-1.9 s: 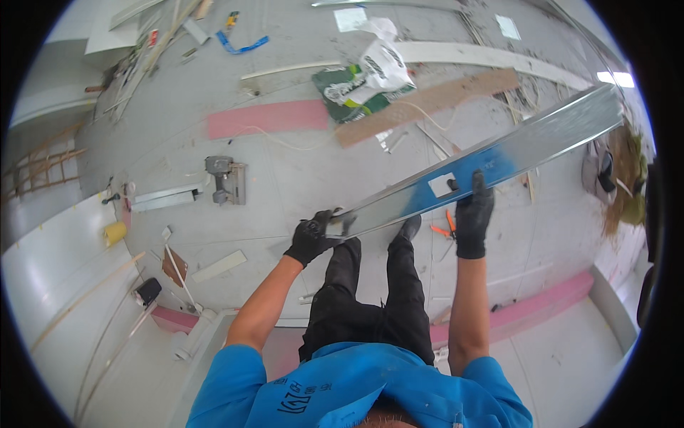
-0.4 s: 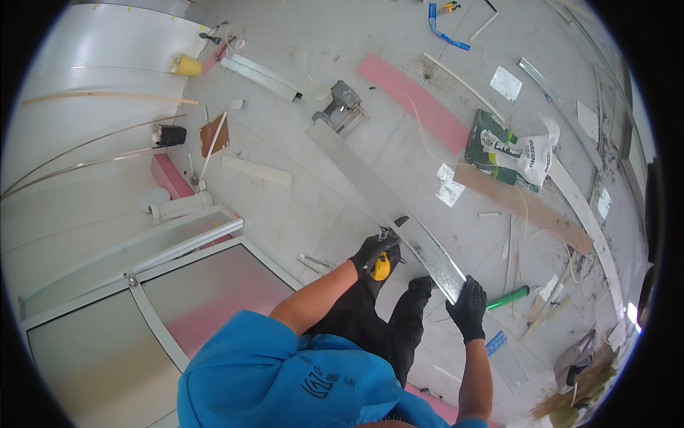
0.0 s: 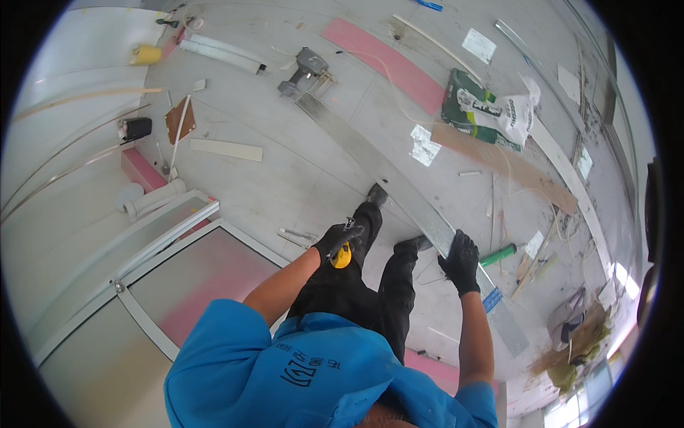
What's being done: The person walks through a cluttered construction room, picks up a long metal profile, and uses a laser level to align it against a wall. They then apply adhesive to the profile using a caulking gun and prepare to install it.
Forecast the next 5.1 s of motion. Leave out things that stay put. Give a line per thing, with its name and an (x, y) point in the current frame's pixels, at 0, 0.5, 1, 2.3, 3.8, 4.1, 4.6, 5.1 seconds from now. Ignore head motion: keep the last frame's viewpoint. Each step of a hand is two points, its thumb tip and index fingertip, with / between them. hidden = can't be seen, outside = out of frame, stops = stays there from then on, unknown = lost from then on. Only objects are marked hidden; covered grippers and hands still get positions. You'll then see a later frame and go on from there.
long silver metal profile with blue label: (417, 209) (430, 217) (433, 213) (421, 190) (386, 160) stops
yellow tape measure: (341, 256) (339, 264) (337, 270) (326, 266) (305, 226) (277, 211) (263, 158) (268, 109)
left hand: (362, 228)/(359, 237) (357, 238)/(354, 248) (358, 247)/(355, 256) (342, 245)/(339, 254) (307, 194)/(315, 206) (271, 177)/(282, 187) (249, 124)/(265, 135) (259, 85)/(272, 93)
right hand: (442, 255)/(459, 231) (444, 249)/(455, 227) (441, 239)/(450, 218) (417, 193)/(422, 183) (471, 234)/(476, 225) (469, 208)/(471, 204) (482, 72)/(479, 73) (484, 78)/(483, 76)

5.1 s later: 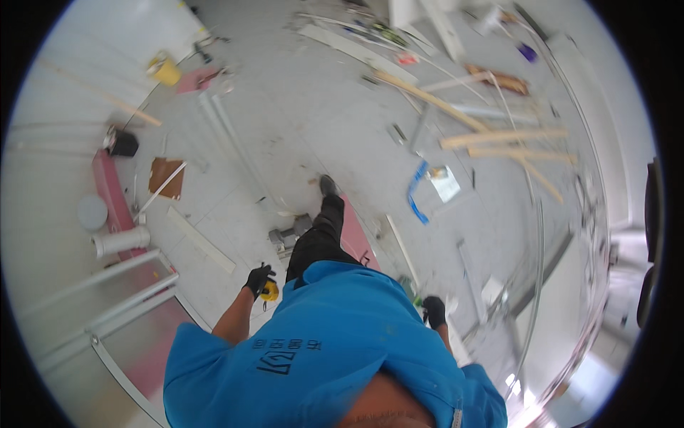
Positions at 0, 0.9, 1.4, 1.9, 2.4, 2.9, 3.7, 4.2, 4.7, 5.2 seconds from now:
yellow tape measure: (269, 290) (257, 210) (269, 148) (265, 101) (318, 67) (324, 57) hidden hidden (301, 97) (281, 113)
roll of white foam tape: (224, 88) (224, 88) (224, 88) (224, 88) (224, 88) (224, 88) (229, 86) (222, 34) (182, 83) (157, 157)
left hand: (267, 264)/(274, 273) (242, 185)/(252, 192) (249, 134)/(261, 137) (245, 102)/(255, 101) (299, 72)/(306, 77) (310, 60)/(312, 63) (289, 55)/(291, 58) (292, 70)/(291, 73) (279, 111)/(290, 110) (273, 139)/(278, 126)
right hand: (418, 305)/(419, 302) (396, 123)/(398, 125) (361, 49)/(361, 51) (314, 8)/(317, 12) (241, 30)/(245, 33) (242, 45)/(244, 45) (250, 83)/(247, 87) (245, 30)/(233, 34) (192, 76)/(182, 83) (162, 152)/(160, 160)

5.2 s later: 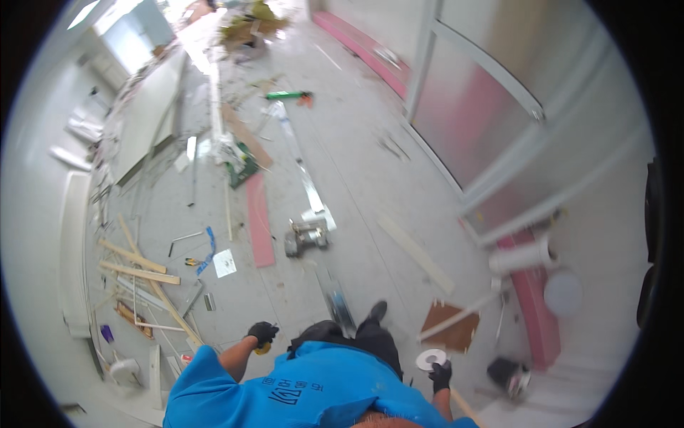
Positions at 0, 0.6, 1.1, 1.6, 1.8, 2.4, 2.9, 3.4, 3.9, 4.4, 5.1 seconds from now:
yellow tape measure: (263, 347) (304, 295) (305, 221) hidden hidden hidden (304, 151) (283, 90) (283, 93) (270, 118) (273, 123)
roll of white foam tape: (431, 360) (443, 215) (412, 146) (377, 104) (370, 97) (345, 85) (330, 73) (267, 66) (261, 65) (250, 86) (251, 93)
left hand: (278, 330)/(273, 338) (308, 274)/(307, 283) (302, 204)/(299, 209) (310, 191)/(311, 198) (298, 165)/(302, 172) (287, 176)/(293, 179) (294, 144)/(299, 149) (265, 88)/(273, 88) (263, 94)/(270, 90) (245, 119)/(253, 115) (247, 126)/(254, 122)
right hand: (431, 363)/(439, 355) (449, 219)/(451, 214) (417, 149)/(419, 146) (382, 107)/(383, 104) (373, 98)/(375, 97) (349, 87)/(350, 86) (333, 75)/(333, 74) (281, 72)/(271, 70) (274, 71)/(265, 72) outside (222, 54)/(213, 52)

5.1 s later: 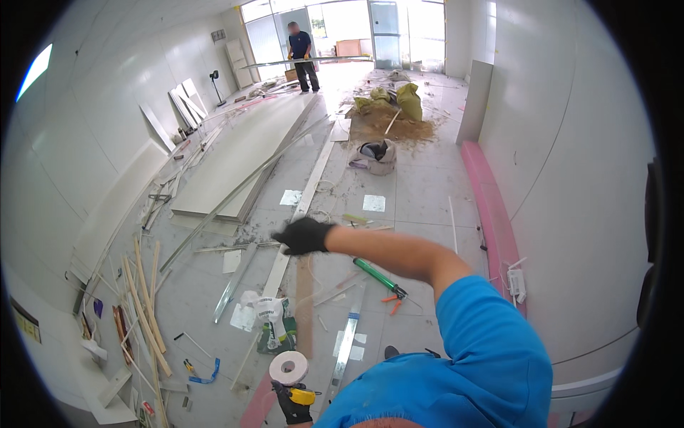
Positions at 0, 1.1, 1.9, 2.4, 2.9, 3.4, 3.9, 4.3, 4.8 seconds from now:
yellow tape measure: (302, 396) (314, 396) (322, 397) (322, 405) (325, 402) (323, 403) stops
roll of white foam tape: (289, 368) (308, 364) (313, 366) (310, 375) stops
left hand: (270, 381)/(285, 373) (297, 377)/(299, 368) (307, 377)/(308, 370) (304, 386)/(305, 377) (307, 383)/(306, 375) (304, 386)/(304, 378) stops
right hand: (284, 253)/(273, 235) (376, 342)/(373, 334) (391, 342)/(387, 334) (392, 342)/(387, 336) (392, 341)/(388, 336) (386, 344)/(382, 338) (388, 350)/(385, 343) stops

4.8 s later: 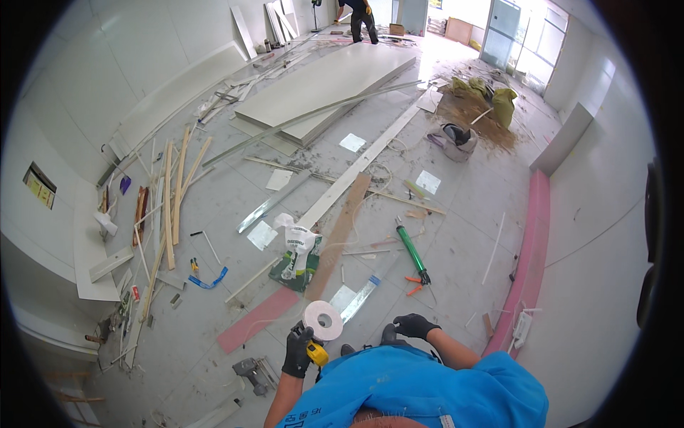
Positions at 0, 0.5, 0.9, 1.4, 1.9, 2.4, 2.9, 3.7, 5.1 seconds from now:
yellow tape measure: (317, 353) (316, 352) (314, 349) (315, 346) (348, 329) (365, 311) (421, 219) (431, 167) (386, 83)
roll of white foam tape: (323, 320) (323, 319) (324, 316) (327, 314) (358, 299) (367, 295) (424, 208) (425, 162) (383, 81)
left hand: (311, 330)/(315, 323) (310, 329)/(315, 321) (309, 324)/(314, 317) (313, 321)/(316, 313) (349, 301)/(347, 300) (366, 284)/(362, 291) (425, 208)/(420, 210) (427, 160)/(424, 164) (387, 79)/(383, 84)
right hand: (395, 331)/(395, 324) (395, 331)/(395, 324) (395, 333)/(395, 326) (404, 340)/(406, 337) (435, 331)/(435, 328) (490, 306)/(491, 306) (510, 269)/(508, 273) (499, 156)/(498, 160) (440, 84)/(440, 86)

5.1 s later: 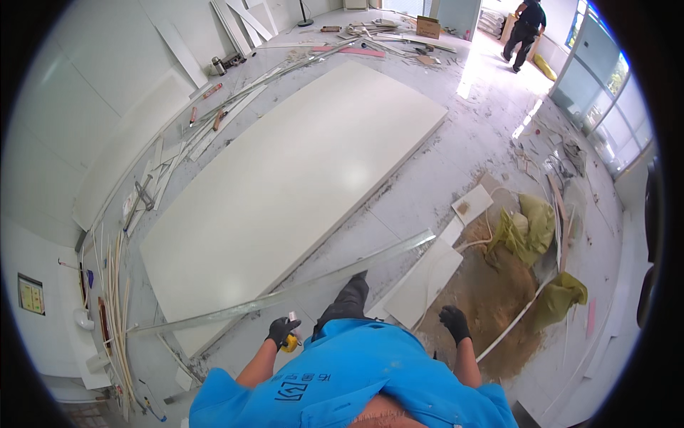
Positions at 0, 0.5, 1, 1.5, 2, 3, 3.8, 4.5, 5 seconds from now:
yellow tape measure: (290, 342) (304, 248) (316, 231) (381, 145) (423, 108) (486, 88) (509, 67) (498, 31) (508, 51)
roll of white foam tape: (293, 321) (315, 230) (325, 218) (390, 140) (429, 106) (482, 84) (501, 63) (493, 27) (502, 49)
left hand: (300, 322)/(292, 324) (318, 229)/(313, 232) (331, 213)/(324, 218) (394, 137)/(389, 141) (433, 106)/(428, 107) (488, 83)/(480, 88) (505, 61)/(499, 66) (496, 28)/(493, 29) (501, 47)/(501, 50)
right hand: (443, 314)/(441, 313) (453, 296)/(449, 298) (452, 261)/(449, 265) (493, 197)/(491, 201) (508, 176)/(507, 181) (539, 103)/(538, 106) (529, 66)/(528, 68) (527, 62)/(526, 65) (514, 48)/(513, 50)

